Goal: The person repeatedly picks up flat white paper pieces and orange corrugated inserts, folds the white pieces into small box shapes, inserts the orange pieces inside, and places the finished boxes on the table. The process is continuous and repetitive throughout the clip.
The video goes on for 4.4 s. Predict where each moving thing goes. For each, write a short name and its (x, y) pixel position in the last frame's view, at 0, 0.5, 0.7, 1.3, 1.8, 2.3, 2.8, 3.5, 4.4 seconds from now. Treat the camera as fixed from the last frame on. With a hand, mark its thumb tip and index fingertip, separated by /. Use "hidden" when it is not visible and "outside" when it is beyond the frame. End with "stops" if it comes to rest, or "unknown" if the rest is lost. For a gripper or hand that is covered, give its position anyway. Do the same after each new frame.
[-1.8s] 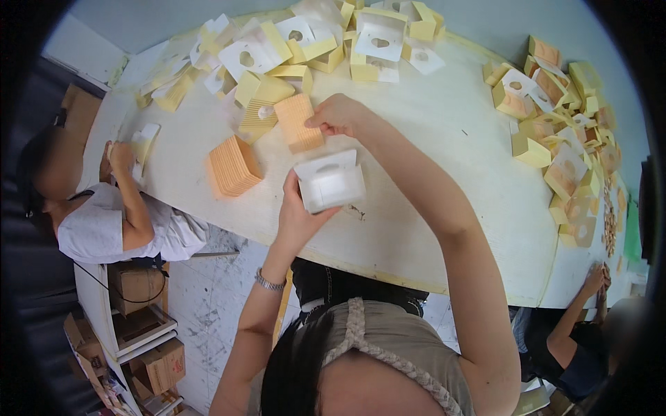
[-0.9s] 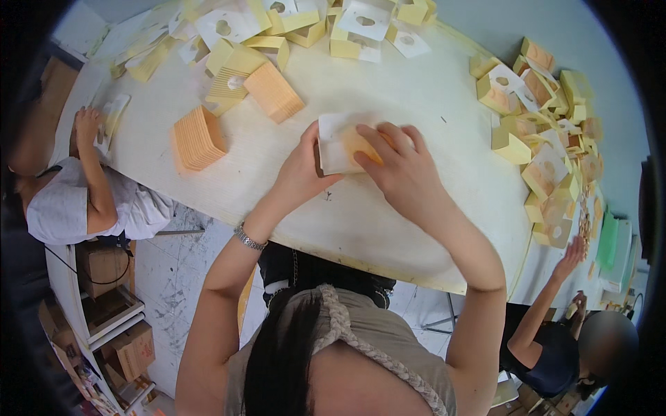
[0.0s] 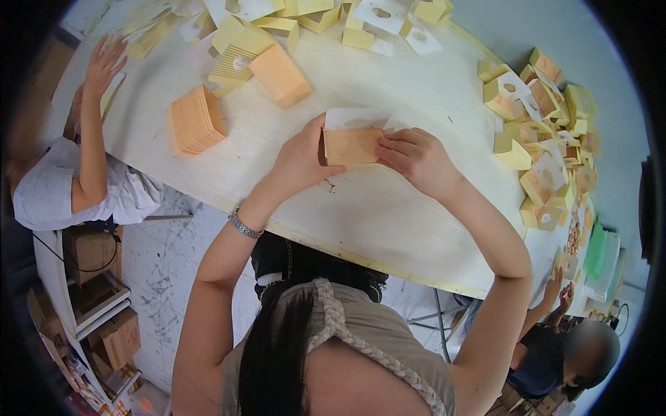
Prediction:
yellow and white paper box: (366, 40) (366, 40) (366, 40) (363, 39) (311, 150) (315, 165) (329, 130) (350, 137) (356, 139)
orange insert tray: hidden hidden hidden hidden hidden (331, 89) (399, 158) (349, 148) (351, 150)
left hand: (340, 172)/(329, 116) (342, 174)/(333, 117) (342, 172)/(334, 115) (337, 157)/(319, 103) (319, 177)/(285, 108) (313, 196)/(270, 123) (322, 163)/(283, 97) (340, 177)/(312, 99) (344, 176)/(319, 98)
right hand: (389, 163)/(381, 150) (374, 179)/(371, 166) (359, 181)/(353, 167) (359, 38)/(368, 36) (345, 111)/(343, 110) (329, 74)/(327, 76) (395, 181)/(395, 149) (378, 166)/(364, 146) (375, 164)/(371, 153)

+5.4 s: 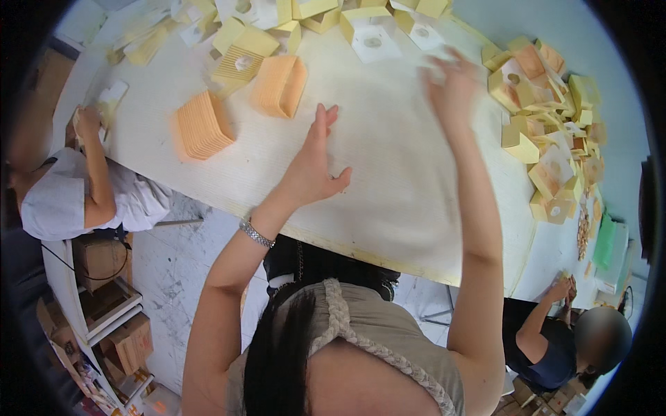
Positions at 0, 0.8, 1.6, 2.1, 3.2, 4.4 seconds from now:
yellow and white paper box: (369, 34) (313, 169) (342, 130) (345, 140) (366, 144) hidden
orange insert tray: hidden (286, 92) (398, 126) (347, 150) (364, 154) hidden
left hand: (345, 166)/(313, 99) (319, 203)/(305, 155) (339, 163)/(315, 114) (353, 175)/(327, 117) (357, 181)/(339, 131) (349, 172)/(317, 121)
right hand: (422, 75)/(428, 58) (294, 97)/(306, 97) (403, 145)/(409, 118) (367, 170)/(350, 152) (395, 176)/(393, 163) (310, 141)/(322, 146)

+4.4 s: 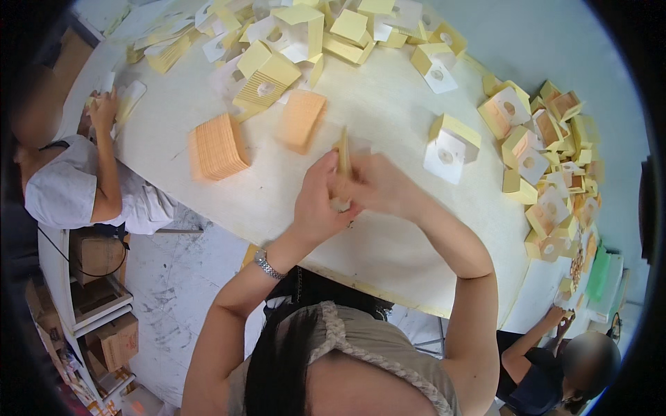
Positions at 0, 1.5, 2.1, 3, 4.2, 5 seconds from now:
yellow and white paper box: (343, 164) (322, 215) (376, 182) (374, 184) (383, 187) (383, 185)
orange insert tray: hidden (382, 141) (423, 243) (375, 189) (376, 193) (379, 193)
left hand: (357, 205)/(333, 154) (309, 235)/(291, 191) (354, 211)/(348, 157) (357, 212)/(350, 164) (356, 214)/(357, 164) (363, 215)/(354, 166)
right hand: (327, 176)/(336, 180) (385, 118)/(379, 117) (426, 258)/(428, 223) (409, 212)/(397, 195) (361, 219)/(358, 192) (395, 220)/(389, 205)

